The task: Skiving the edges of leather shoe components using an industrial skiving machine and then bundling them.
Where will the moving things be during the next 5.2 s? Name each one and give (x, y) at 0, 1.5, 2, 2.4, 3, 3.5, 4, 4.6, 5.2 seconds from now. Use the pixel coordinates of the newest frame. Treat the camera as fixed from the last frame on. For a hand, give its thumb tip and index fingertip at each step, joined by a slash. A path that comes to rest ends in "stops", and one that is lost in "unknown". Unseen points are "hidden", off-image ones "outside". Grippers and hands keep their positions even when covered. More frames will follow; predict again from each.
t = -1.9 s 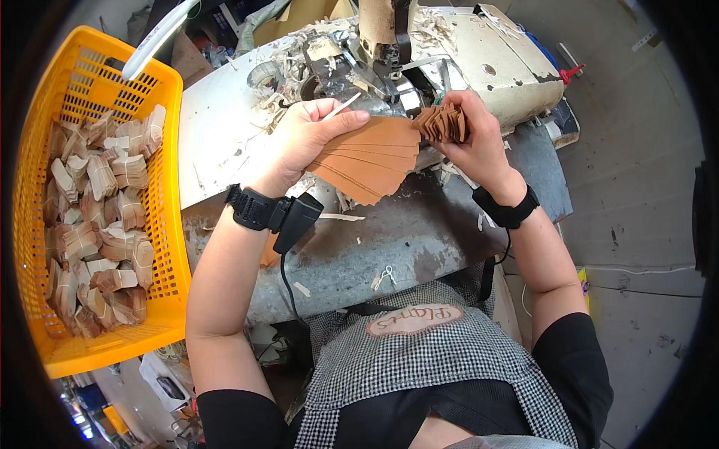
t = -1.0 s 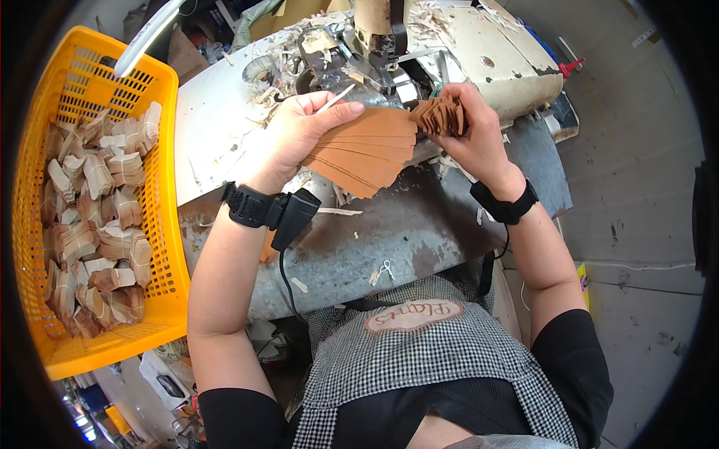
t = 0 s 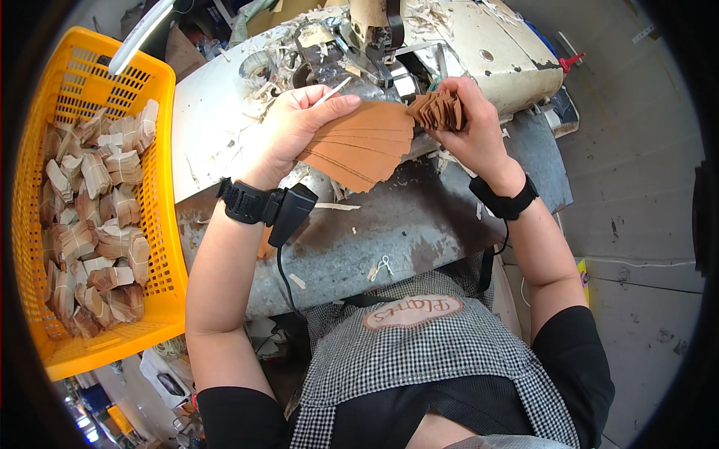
thick stack of tan leather pieces: hidden (437, 113) (436, 113) (437, 113) (484, 96) (487, 97) (484, 102) (448, 91) (458, 88)
fan of tan leather pieces: (361, 143) (361, 142) (362, 144) (360, 143) (360, 146) (351, 151) (343, 138) (344, 141) (338, 135)
thin pale leather scrap strip: (333, 92) (332, 91) (334, 91) (332, 92) (329, 98) (326, 106) (318, 95) stops
left hand: (356, 98)/(345, 112) (354, 98)/(345, 111) (355, 98)/(346, 112) (354, 96)/(347, 111) (349, 102)/(345, 118) (342, 115)/(339, 125) (335, 96)/(335, 115) (340, 110)/(339, 116) (340, 104)/(335, 115)

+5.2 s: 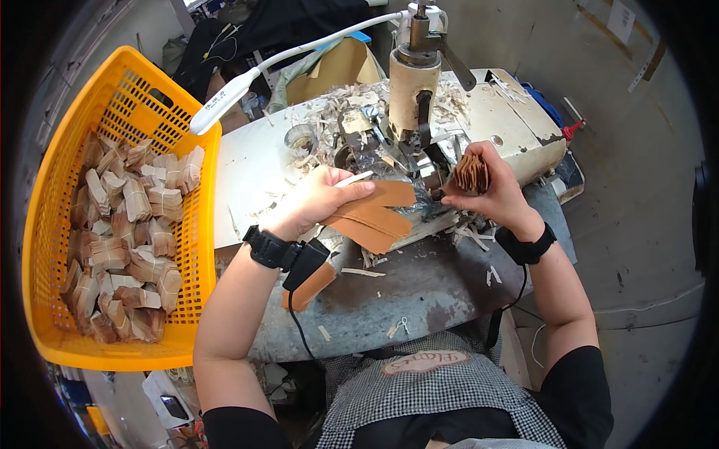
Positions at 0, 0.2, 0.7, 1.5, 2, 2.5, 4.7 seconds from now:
thick stack of tan leather pieces: (470, 174) (455, 179) (452, 181) (459, 184) stops
fan of tan leather pieces: (371, 213) (388, 213) (387, 222) stops
thin pale leather scrap strip: (354, 178) (368, 175) (369, 184) (368, 184) (368, 184) (366, 184) (363, 188)

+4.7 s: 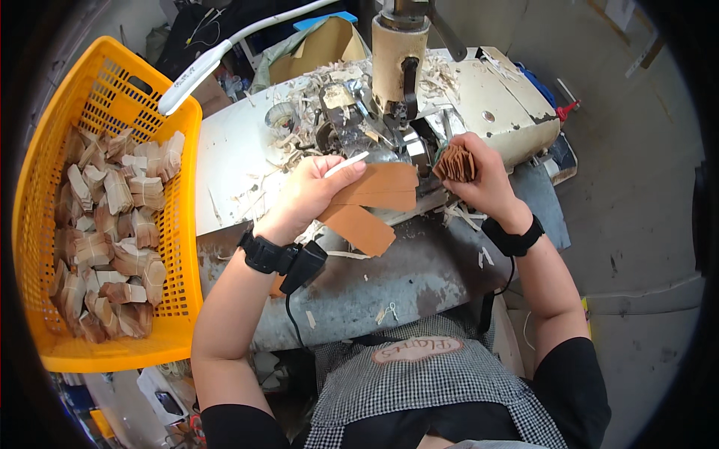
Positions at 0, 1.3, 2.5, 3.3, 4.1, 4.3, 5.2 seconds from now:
thick stack of tan leather pieces: (455, 164) (443, 157) (453, 151) (487, 226) (405, 285) (395, 287) (452, 122)
thin pale leather scrap strip: (346, 164) (349, 158) (332, 144) (410, 285) stops
left hand: (361, 163)/(365, 175) (368, 168)/(363, 174) (355, 162)/(347, 160) (378, 251)/(376, 234) (388, 296)/(393, 268) (385, 304)/(391, 272) outside
right hand: (450, 179)/(452, 147) (446, 178)/(444, 143) (450, 173)/(453, 145) (513, 214)/(469, 183) (413, 303)/(404, 269) (407, 306)/(398, 271) (460, 136)/(454, 107)

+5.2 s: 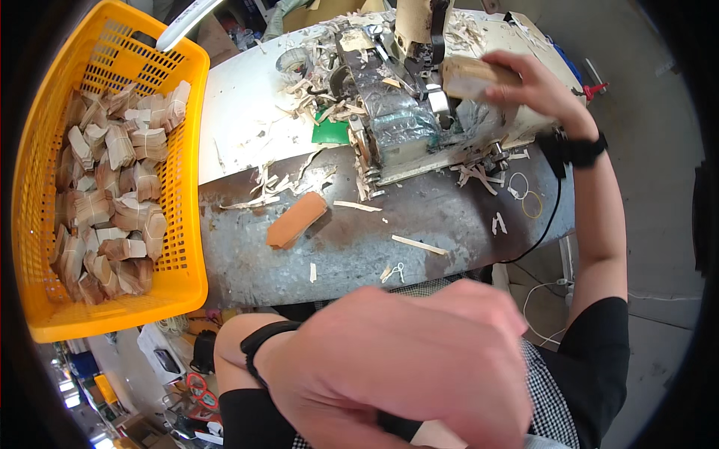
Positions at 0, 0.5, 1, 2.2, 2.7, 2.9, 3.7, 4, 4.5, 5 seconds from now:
thick stack of tan leather pieces: (477, 80) (523, 67) (519, 64) (529, 69) stops
small stack of orange-brown leather pieces: (297, 220) (297, 220) (301, 217) hidden hidden hidden (365, 301) (359, 288) (418, 280) (381, 279)
left hand: outside (270, 276)/(267, 257) (301, 243)/(290, 203) (321, 234)/(299, 201) (338, 234)/(329, 223) (342, 238)/(337, 238) (370, 285)/(360, 260) (361, 268)/(356, 255) (415, 267)/(410, 274) (377, 260)/(374, 250)
right hand: (486, 94)/(481, 64) (525, 64)/(520, 59) (524, 73)/(521, 44) (474, 202)/(483, 183) (488, 220)/(496, 200) (490, 229)/(499, 209) (496, 274)/(508, 249) (480, 288)/(492, 269) (483, 294)/(496, 274) (478, 303)/(491, 289)

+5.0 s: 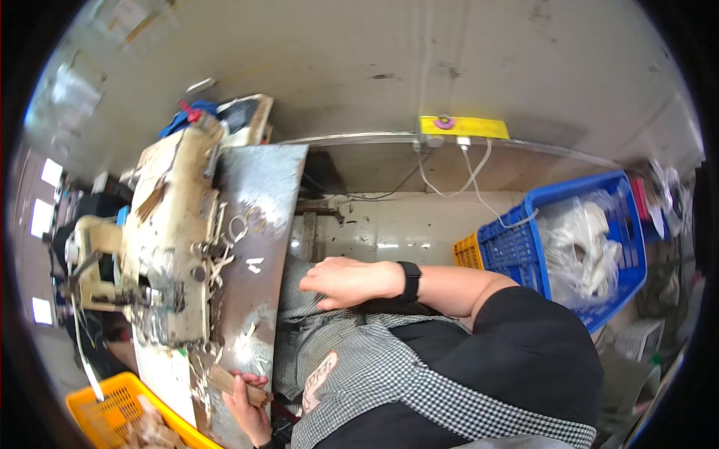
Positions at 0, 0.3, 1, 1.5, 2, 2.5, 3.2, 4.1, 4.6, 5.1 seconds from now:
small stack of orange-brown leather pieces: (238, 386) (245, 399) (283, 433) (271, 441) (263, 437) (263, 434) (221, 413) (210, 402) stops
left hand: (235, 378)/(236, 373) (246, 392)/(250, 390) (276, 426)/(277, 422) (266, 433)/(269, 430) (261, 430)/(265, 430) (259, 428)/(264, 430) (233, 409)/(225, 410) outside outside outside
right hand: (323, 306)/(315, 289) (325, 306)/(307, 290) (298, 311)/(275, 308) (243, 160)/(239, 152) (248, 126)/(255, 129) (257, 129)/(266, 128) (262, 111)/(274, 106) (303, 106)/(310, 110) (321, 94)/(331, 95) (275, 95)/(282, 90)

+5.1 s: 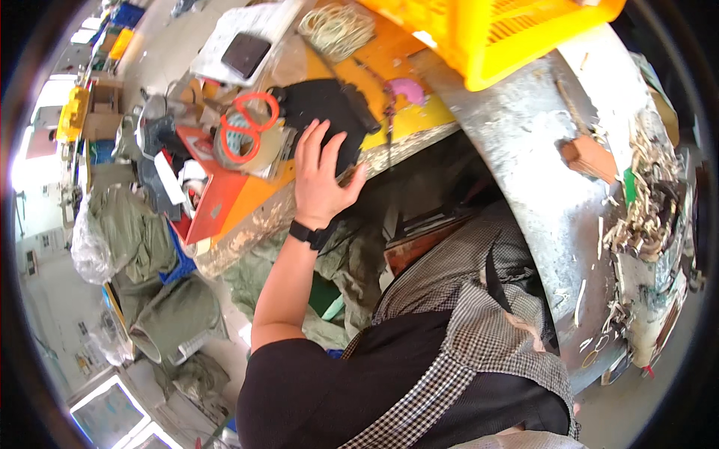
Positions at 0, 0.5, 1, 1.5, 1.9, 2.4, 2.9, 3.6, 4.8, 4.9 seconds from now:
left hand: (366, 164)/(352, 133) (345, 161)/(336, 139) (333, 150)/(323, 131) (354, 156)/(339, 139) (349, 139)/(339, 123) (460, 89)/(464, 83) (416, 45)/(433, 39) (374, 23)/(386, 17) (360, 7)/outside (366, 7)/outside
right hand: (596, 362)/(593, 363) (587, 383)/(586, 383) (592, 372)/(591, 372) (590, 372)/(583, 374) (591, 371)/(584, 370) (576, 376)/(572, 376) (578, 377)/(573, 374) (595, 363)/(591, 362) (603, 355)/(596, 351) (602, 358)/(595, 354)

